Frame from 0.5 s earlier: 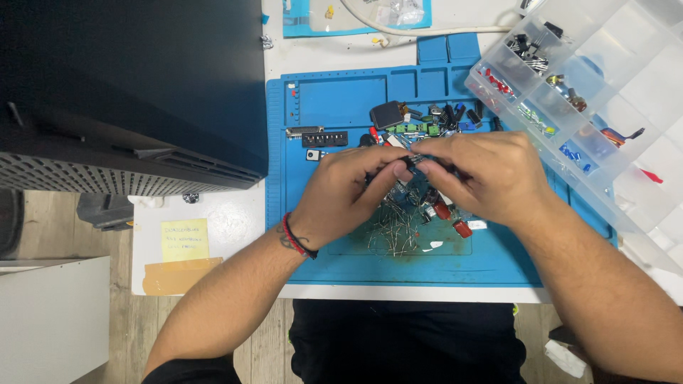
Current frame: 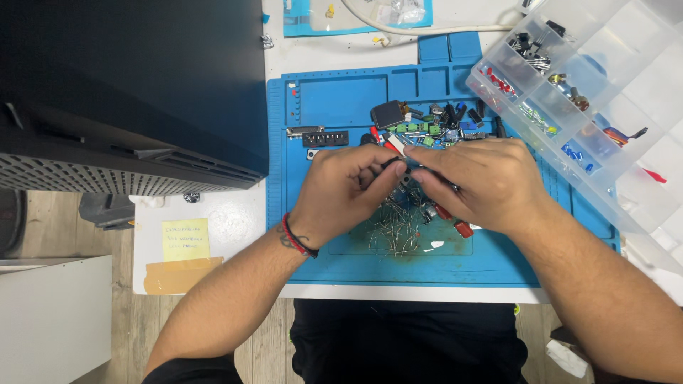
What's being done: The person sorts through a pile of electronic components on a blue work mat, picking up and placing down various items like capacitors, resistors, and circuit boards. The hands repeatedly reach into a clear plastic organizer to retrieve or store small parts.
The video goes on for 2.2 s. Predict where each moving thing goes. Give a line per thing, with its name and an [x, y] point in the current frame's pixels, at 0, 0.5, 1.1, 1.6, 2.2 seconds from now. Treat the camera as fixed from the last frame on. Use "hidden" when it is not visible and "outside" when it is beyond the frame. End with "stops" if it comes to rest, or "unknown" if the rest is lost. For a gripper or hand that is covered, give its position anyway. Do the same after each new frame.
small black electronic component: [406, 163] [395, 162] [387, 162] [375, 161] [381, 159]

